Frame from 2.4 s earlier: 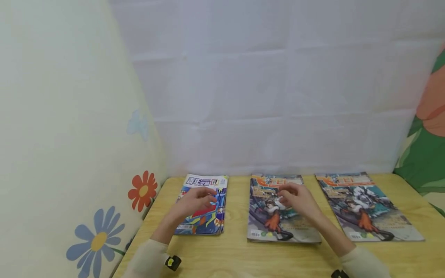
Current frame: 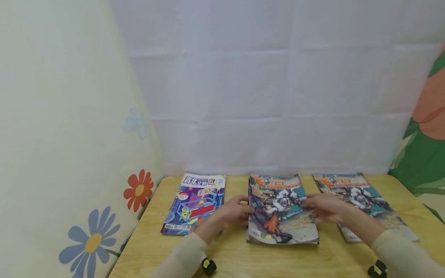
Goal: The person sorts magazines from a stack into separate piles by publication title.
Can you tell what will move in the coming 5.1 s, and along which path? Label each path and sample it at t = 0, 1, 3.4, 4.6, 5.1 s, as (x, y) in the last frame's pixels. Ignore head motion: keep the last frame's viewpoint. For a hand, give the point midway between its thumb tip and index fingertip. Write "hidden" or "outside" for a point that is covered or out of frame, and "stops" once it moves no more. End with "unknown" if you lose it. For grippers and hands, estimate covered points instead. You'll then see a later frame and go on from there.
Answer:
large FEI magazine with orange title: (280, 207) (305, 202) (357, 207) (362, 207) (362, 207)
left hand: (238, 204) (258, 201) (309, 193) (262, 205) (252, 207)
right hand: (287, 200) (316, 198) unknown

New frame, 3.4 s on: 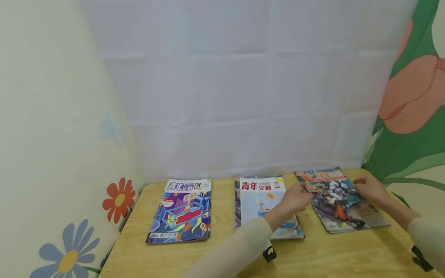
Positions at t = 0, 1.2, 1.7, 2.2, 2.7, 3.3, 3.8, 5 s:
white magazine with red title: (267, 206) (267, 206) (267, 206) (268, 209) (269, 211) (272, 207) (270, 199) (249, 200)
left hand: (293, 189) (250, 204) (240, 207) (228, 201) (235, 209) (236, 205) (231, 200) (206, 204)

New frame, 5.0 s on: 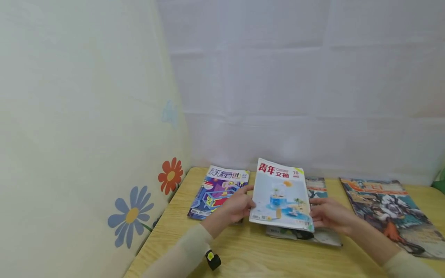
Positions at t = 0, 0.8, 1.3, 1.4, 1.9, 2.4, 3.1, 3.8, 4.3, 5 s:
white magazine with red title: (282, 195) (244, 192) (224, 189) (221, 189) (219, 190) (218, 193) stops
left hand: (241, 193) (208, 194) (189, 189) (187, 189) (185, 190) (185, 191) (199, 183) (240, 188) (251, 194) (257, 196)
right hand: (294, 205) (254, 202) (232, 200) (230, 199) (226, 200) (222, 204) (244, 197) (281, 194) (303, 197) (311, 202)

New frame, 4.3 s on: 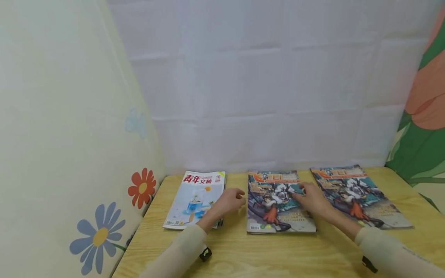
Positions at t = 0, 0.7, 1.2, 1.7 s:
large FEI magazine with orange title: (277, 200) (278, 199) (278, 198) (285, 194)
left hand: (231, 195) (237, 196) (237, 193) (241, 193)
right hand: (280, 191) (288, 195) (287, 191) (294, 191)

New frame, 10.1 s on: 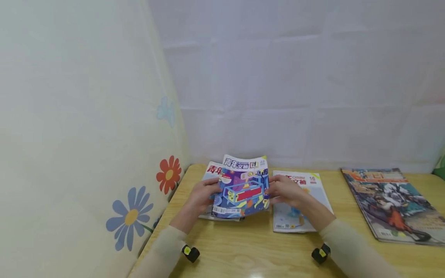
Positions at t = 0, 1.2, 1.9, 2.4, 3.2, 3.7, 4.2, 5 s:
purple illustrated magazine: (243, 188) (220, 189) stops
left hand: (207, 182) (186, 180) (184, 181) (189, 173) (231, 181) (254, 195) (263, 197) (265, 199)
right hand: (251, 186) (228, 189) (230, 191) (245, 188) (286, 187) (314, 193) (310, 198) (310, 195)

